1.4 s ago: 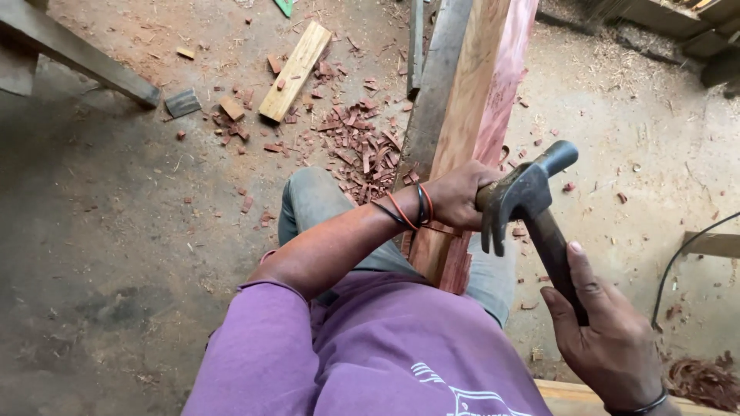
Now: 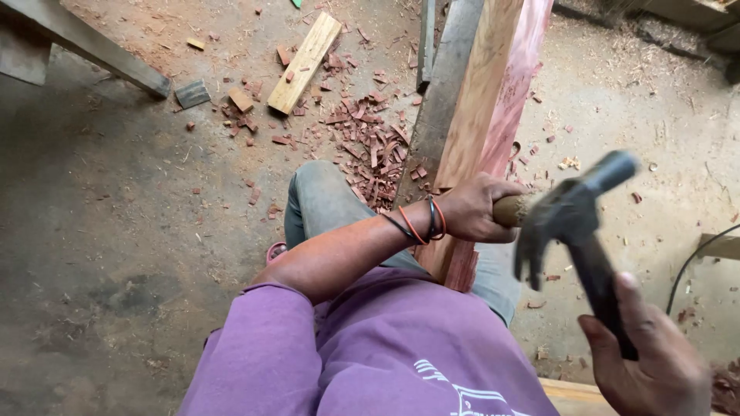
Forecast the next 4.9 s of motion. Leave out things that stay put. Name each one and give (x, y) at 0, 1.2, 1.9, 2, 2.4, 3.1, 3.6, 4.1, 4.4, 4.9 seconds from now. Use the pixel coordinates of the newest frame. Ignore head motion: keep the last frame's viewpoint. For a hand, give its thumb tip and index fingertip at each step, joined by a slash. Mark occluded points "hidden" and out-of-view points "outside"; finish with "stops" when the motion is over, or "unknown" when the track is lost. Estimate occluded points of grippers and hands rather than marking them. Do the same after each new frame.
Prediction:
claw hammer: (582, 243) (523, 281) (497, 269) (497, 269) (495, 267) (488, 269) stops
wooden-handled chisel: (497, 210) (377, 208) (398, 189) (393, 186) (381, 186) (340, 212) (505, 177) (563, 217) (563, 242) (558, 247)
left hand: (514, 233)/(534, 210) (382, 227)/(419, 206) (411, 209)/(467, 196) (403, 209)/(455, 197) (391, 202)/(403, 184) (360, 227)/(351, 213) (513, 208)/(508, 157) (589, 244)/(589, 211) (600, 267)/(577, 253) (596, 273)/(557, 258)
right hand: (586, 321)/(624, 272) (509, 323)/(515, 331) (493, 299)/(497, 312) (493, 298)/(497, 308) (491, 294)/(492, 306) (483, 297)/(484, 307) (485, 293)/(485, 300) (482, 292)/(484, 304) stops

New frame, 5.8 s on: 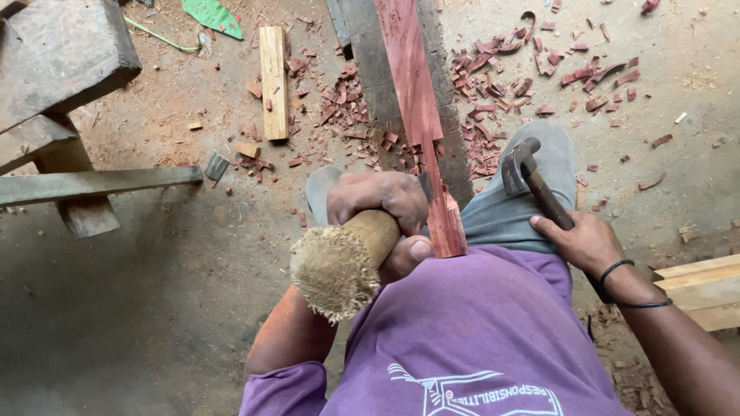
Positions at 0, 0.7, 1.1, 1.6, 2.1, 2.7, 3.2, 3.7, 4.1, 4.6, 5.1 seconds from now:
claw hammer: (536, 183) (536, 182) (534, 182) (562, 161) (582, 222) (599, 185) (567, 196) (591, 210) (595, 208) (562, 221) (525, 236)
wooden-handled chisel: (373, 231) (406, 223) (421, 220) (451, 218) (432, 216) (442, 216) (437, 216) (443, 219) (443, 221) (438, 216) (430, 215)
left hand: (436, 246)/(403, 233) (470, 240)/(435, 229) (480, 235)/(448, 219) (483, 232)/(473, 203) (487, 241)/(485, 188) (480, 251)/(496, 211) (479, 247)/(490, 207) (477, 258)/(493, 219) (476, 260)/(494, 216) (474, 254)/(489, 213) (469, 249)/(483, 208)
right hand: (536, 222)/(556, 230) (535, 222)/(557, 231) (533, 221)/(555, 230) (560, 209)/(577, 202) (641, 284)/(666, 250) (665, 260)/(688, 227) (632, 273)/(665, 238) (651, 265)/(681, 258) (627, 260)/(667, 231) unknown

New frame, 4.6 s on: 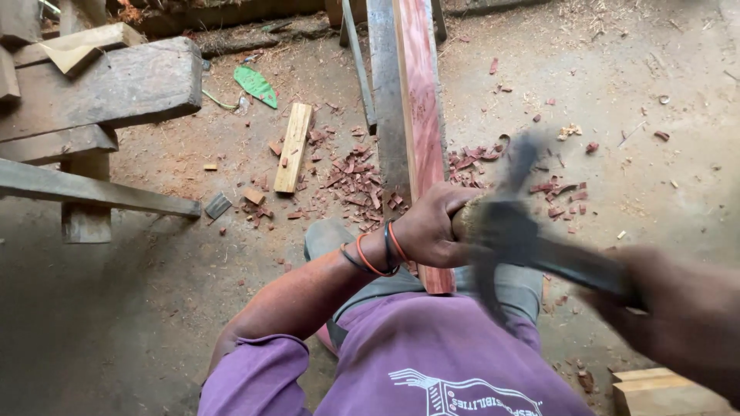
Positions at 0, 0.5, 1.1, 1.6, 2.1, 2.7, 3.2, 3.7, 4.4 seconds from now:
claw hammer: (547, 251) (524, 251) (524, 238) (616, 205) (593, 222) (585, 229) (583, 233) (575, 236) (571, 246)
wooden-handled chisel: (462, 223) (455, 224) (450, 223) (376, 207) (400, 202) (399, 192) (428, 169) (424, 193) (422, 208)
left hand: (488, 256)/(502, 223) (483, 254)/(497, 222) (478, 246)/(492, 217) (410, 223)/(400, 213) (437, 216)/(428, 208) (433, 209)/(424, 198) (463, 193)/(455, 188) (459, 210)/(451, 200) (463, 221)/(460, 208)

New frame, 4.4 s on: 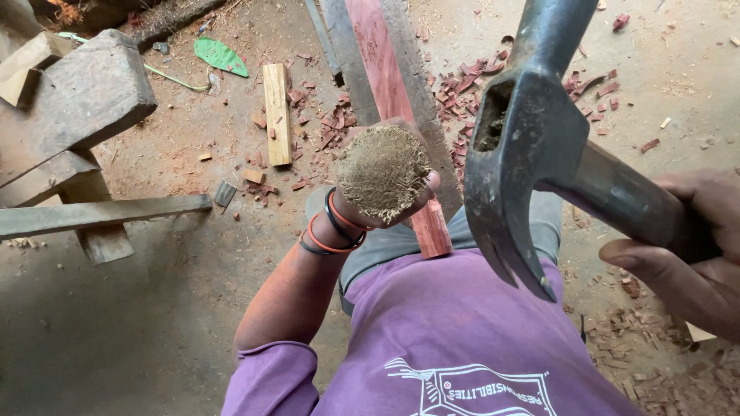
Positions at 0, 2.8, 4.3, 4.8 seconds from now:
claw hammer: (578, 171) hidden (584, 121) (610, 95)
wooden-handled chisel: (385, 173) (449, 144) (433, 150) (443, 149)
left hand: (437, 176)/(428, 162) (472, 175)/(482, 125) (476, 178)/(479, 119) (472, 167)/(472, 115)

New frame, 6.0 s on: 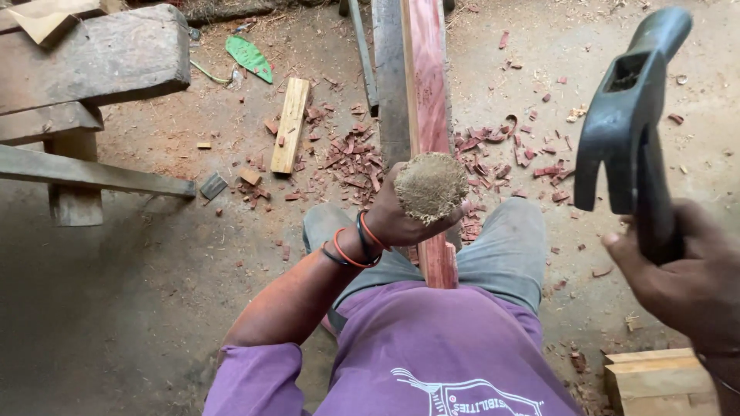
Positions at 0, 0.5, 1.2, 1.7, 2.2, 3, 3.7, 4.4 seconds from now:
claw hammer: (645, 156) (585, 205) (583, 218) (582, 192) (543, 176) (682, 154) (519, 179) (737, 234)
wooden-handled chisel: (423, 194) (426, 185) (439, 173) (445, 169) (441, 177) (451, 175) (443, 175) (452, 173)
left hand: (466, 213)/(462, 194) (466, 210)/(468, 171) (475, 205)/(481, 165) (471, 194)/(476, 170) (476, 196)/(482, 173) (478, 196)/(483, 169) (476, 193)/(478, 171) (480, 193)/(482, 166)
right hand: (610, 238)/(631, 227) (635, 258)/(646, 242) (612, 253)/(623, 239) (610, 244)/(620, 219) (605, 236)/(618, 214) (602, 239)/(615, 225) (599, 238)/(614, 224) (613, 223)/(623, 216)

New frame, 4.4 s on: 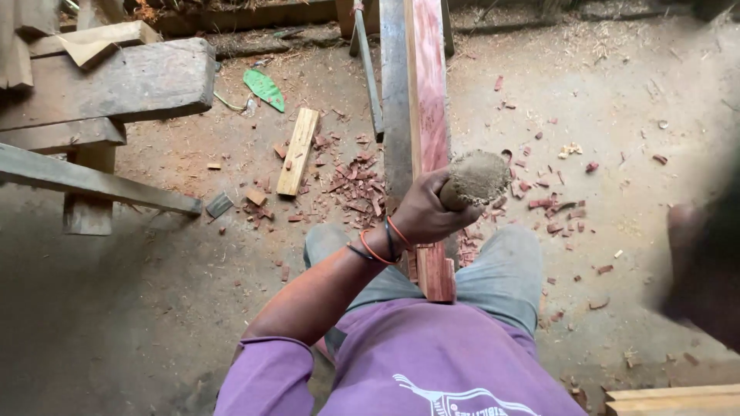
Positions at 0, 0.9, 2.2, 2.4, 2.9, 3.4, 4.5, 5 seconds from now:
claw hammer: (717, 248) (584, 179) (630, 179) (627, 170) (558, 204) (564, 220) (638, 215) (679, 187)
wooden-handled chisel: (457, 192) (455, 190) (375, 208) (405, 201) (433, 196) (437, 195) (450, 204) (457, 204)
left hand: (482, 211)/(484, 187) (479, 210)/(482, 186) (414, 219)/(404, 212) (439, 216)/(432, 211) (466, 213)/(469, 184) (480, 215)/(484, 182) (477, 221)/(484, 196) (481, 220)/(483, 200)
right hand: (605, 240)/(614, 233) (601, 239)/(623, 231) (612, 246)/(640, 253) (613, 246)/(641, 255) (602, 265)/(631, 248) (621, 270)/(649, 247) (618, 271)/(639, 255) (635, 258)/(632, 240)

